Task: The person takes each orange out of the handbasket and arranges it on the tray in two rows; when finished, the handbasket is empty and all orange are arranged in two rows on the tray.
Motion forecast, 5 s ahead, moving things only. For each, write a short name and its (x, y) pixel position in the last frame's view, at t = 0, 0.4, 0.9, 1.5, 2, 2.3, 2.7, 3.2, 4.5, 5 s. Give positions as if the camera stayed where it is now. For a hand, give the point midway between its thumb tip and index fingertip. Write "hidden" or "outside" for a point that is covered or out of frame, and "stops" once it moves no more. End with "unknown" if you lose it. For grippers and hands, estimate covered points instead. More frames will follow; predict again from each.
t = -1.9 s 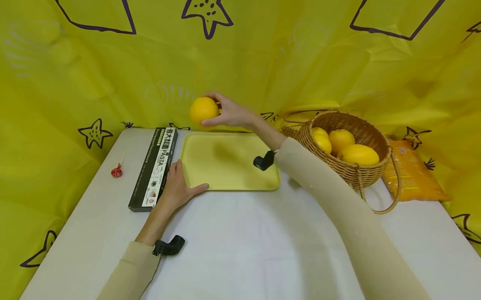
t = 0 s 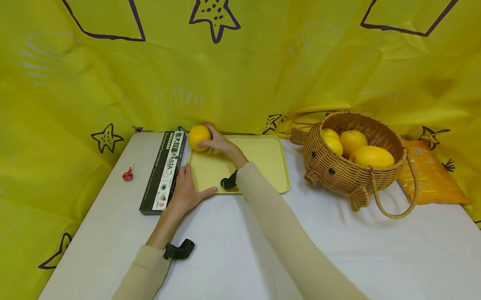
right hand: (203, 132) (204, 133) (204, 134) (213, 123) (269, 151) (306, 140) (343, 103) (349, 111) (330, 139) (329, 140)

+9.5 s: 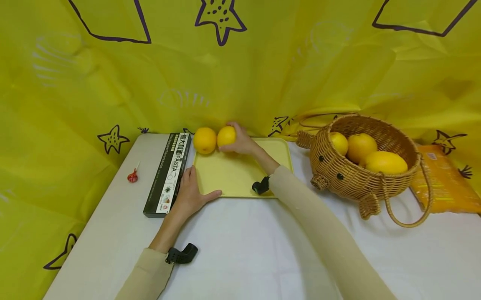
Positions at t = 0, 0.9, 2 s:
right hand: (227, 136) (250, 140) (353, 123)

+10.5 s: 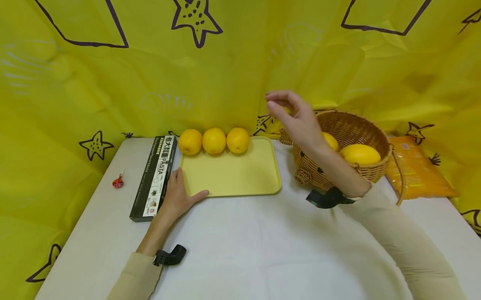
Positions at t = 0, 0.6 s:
right hand: (272, 100) (330, 106)

